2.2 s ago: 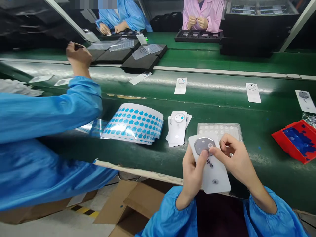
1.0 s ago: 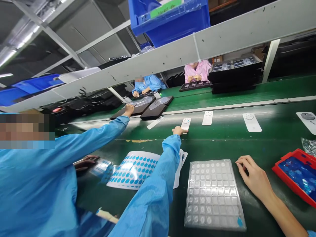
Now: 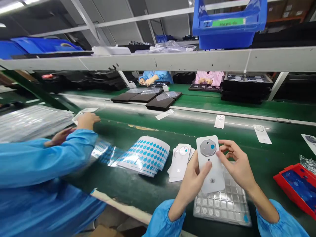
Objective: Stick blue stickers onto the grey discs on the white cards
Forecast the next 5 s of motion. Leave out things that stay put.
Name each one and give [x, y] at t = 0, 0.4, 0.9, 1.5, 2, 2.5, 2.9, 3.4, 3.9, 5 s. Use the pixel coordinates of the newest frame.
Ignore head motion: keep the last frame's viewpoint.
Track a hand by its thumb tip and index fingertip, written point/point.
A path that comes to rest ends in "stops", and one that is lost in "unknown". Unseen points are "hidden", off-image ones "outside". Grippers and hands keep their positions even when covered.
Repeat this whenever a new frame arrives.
white card with grey disc: [210, 163] [215, 172] [214, 177] [213, 171] [202, 177] [198, 180] [197, 184] [202, 184] [204, 181] [214, 184]
left hand: [214, 160]/[211, 151] [214, 166]/[216, 172] [214, 173]/[218, 176] [213, 174]/[219, 166] [202, 168]/[203, 172] [201, 171]/[202, 174] [201, 175]/[203, 178] [204, 178]/[206, 183] [206, 185]/[206, 190] [214, 176]/[216, 177]
right hand: [218, 151]/[217, 142] [226, 159]/[222, 159] [226, 165]/[222, 167] [221, 168]/[224, 175] outside [258, 176]/[255, 169] [225, 170]/[224, 170] [215, 177]/[218, 176] [213, 175]/[213, 175] [220, 167]/[224, 178]

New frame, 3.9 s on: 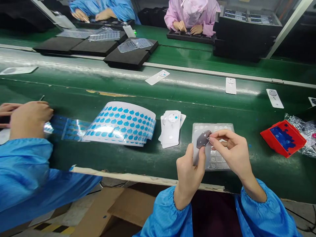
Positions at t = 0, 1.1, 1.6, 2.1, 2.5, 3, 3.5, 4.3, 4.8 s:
white card with grey disc: [201, 146] [212, 148] [200, 83] [208, 88] stops
white card with grey disc: [157, 77] [157, 77] [157, 77] [181, 72] [214, 67] [220, 153] [209, 172] [210, 158] [202, 160]
left hand: [201, 148]/[202, 152] [210, 140]/[211, 140] [198, 82]/[194, 81] [178, 85]/[173, 80] [198, 94]/[195, 92] [215, 138]/[216, 140] [211, 153]/[207, 165] [211, 153]/[215, 156] [200, 147]/[201, 154]
right hand: [209, 139]/[209, 139] [216, 131]/[220, 140] [244, 118]/[241, 117] [241, 118]/[236, 119] [248, 120]/[243, 117] [222, 151]/[219, 153] [224, 148]/[219, 148] [221, 150]/[222, 156] [285, 131]/[288, 132]

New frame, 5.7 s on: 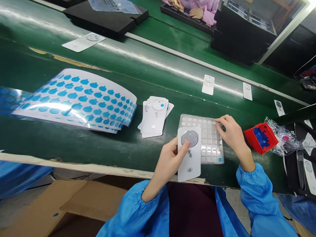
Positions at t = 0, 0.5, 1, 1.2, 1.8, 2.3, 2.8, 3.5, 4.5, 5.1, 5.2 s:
white card with grey disc: [190, 153] [189, 154] [193, 153] [194, 154] [195, 154] [195, 154] [195, 154] [196, 154] [193, 102] [208, 82] [208, 82]
left hand: [190, 141]/[190, 147] [190, 141]/[188, 149] [193, 142]/[193, 148] [196, 142]/[194, 149] [195, 143]/[194, 150] [195, 143]/[194, 150] [197, 143]/[197, 149] [197, 144]/[199, 150] [199, 89]/[198, 93] [190, 77]/[185, 72] [179, 93]/[175, 87]
right hand: [217, 124]/[214, 123] [216, 123]/[215, 126] [216, 133]/[218, 130] [214, 136]/[213, 137] [213, 135]/[211, 136] [209, 139]/[210, 139] [205, 139]/[205, 138] [203, 141]/[203, 142] [230, 118]/[227, 119] [227, 121]/[223, 121] [226, 122]/[222, 121]

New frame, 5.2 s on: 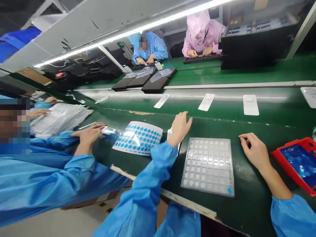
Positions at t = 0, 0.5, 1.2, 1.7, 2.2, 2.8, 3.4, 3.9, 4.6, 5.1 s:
white card with grey disc: [170, 140] [172, 138] [170, 188] [173, 192] [182, 177] [175, 177] [177, 177] [176, 177] [170, 175] [170, 176]
left hand: [191, 118]/[188, 114] [178, 145]/[173, 136] [195, 181]/[196, 166] [192, 185]/[194, 175] [195, 182]/[195, 165] [190, 168]/[188, 159] [189, 171]/[189, 163] [188, 171]/[188, 161] [186, 175]/[183, 163] [187, 175]/[182, 167]
right hand: [242, 140]/[239, 139] [243, 140]/[241, 140] [202, 166]/[192, 167] [203, 173]/[193, 175] [200, 178]/[202, 187] [315, 164]/[313, 161] [219, 147]/[217, 145] [200, 157]/[203, 154] [184, 167]/[188, 165] [182, 167]/[186, 167]

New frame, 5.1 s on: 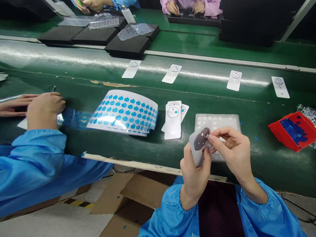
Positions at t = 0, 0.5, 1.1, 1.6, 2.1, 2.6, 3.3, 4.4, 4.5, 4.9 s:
white card with grey disc: [198, 146] [199, 146] [211, 139] [210, 66] [217, 76] stops
white card with grey disc: [172, 74] [172, 74] [172, 74] [172, 74] [194, 59] [230, 142] [216, 157] [210, 154] [208, 156] [208, 154]
left hand: [207, 147]/[201, 139] [207, 147]/[202, 140] [215, 137]/[213, 128] [205, 68]/[201, 69] [191, 66]/[186, 65] [230, 139]/[225, 128] [218, 146]/[215, 153] [211, 143]/[213, 147] [211, 140]/[213, 143] [211, 138]/[211, 140]
right hand: [208, 137]/[210, 137] [208, 137]/[209, 138] [220, 124]/[223, 132] [247, 114]/[245, 111] [246, 114]/[241, 114] [231, 128]/[232, 115] [225, 139]/[223, 141] [281, 128]/[280, 133] [307, 126]/[311, 128] [305, 131]/[301, 132]

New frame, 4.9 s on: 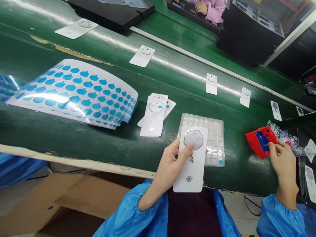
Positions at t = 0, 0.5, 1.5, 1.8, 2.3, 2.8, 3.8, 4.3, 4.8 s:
white card with grey disc: [191, 159] [190, 159] [189, 154] [187, 152] [188, 152] [190, 152] [189, 90] [204, 79] [204, 79]
white card with grey disc: [142, 56] [142, 56] [142, 56] [142, 56] [142, 56] [142, 56] [142, 56] [187, 64] [239, 120]
left hand: [197, 142]/[195, 144] [197, 144]/[196, 145] [190, 143]/[192, 142] [188, 145]/[190, 145] [190, 147]/[193, 147] [191, 147]/[194, 146] [198, 81]/[194, 83] [184, 73]/[177, 70] [209, 117]/[205, 115]
right hand: [271, 144]/[268, 144] [219, 127]/[215, 125] [206, 136]/[207, 135] [199, 141]/[200, 141] [196, 141]/[198, 141] [196, 141]/[199, 141] [240, 120]/[236, 117] [230, 122]/[227, 119] [233, 128]/[233, 119]

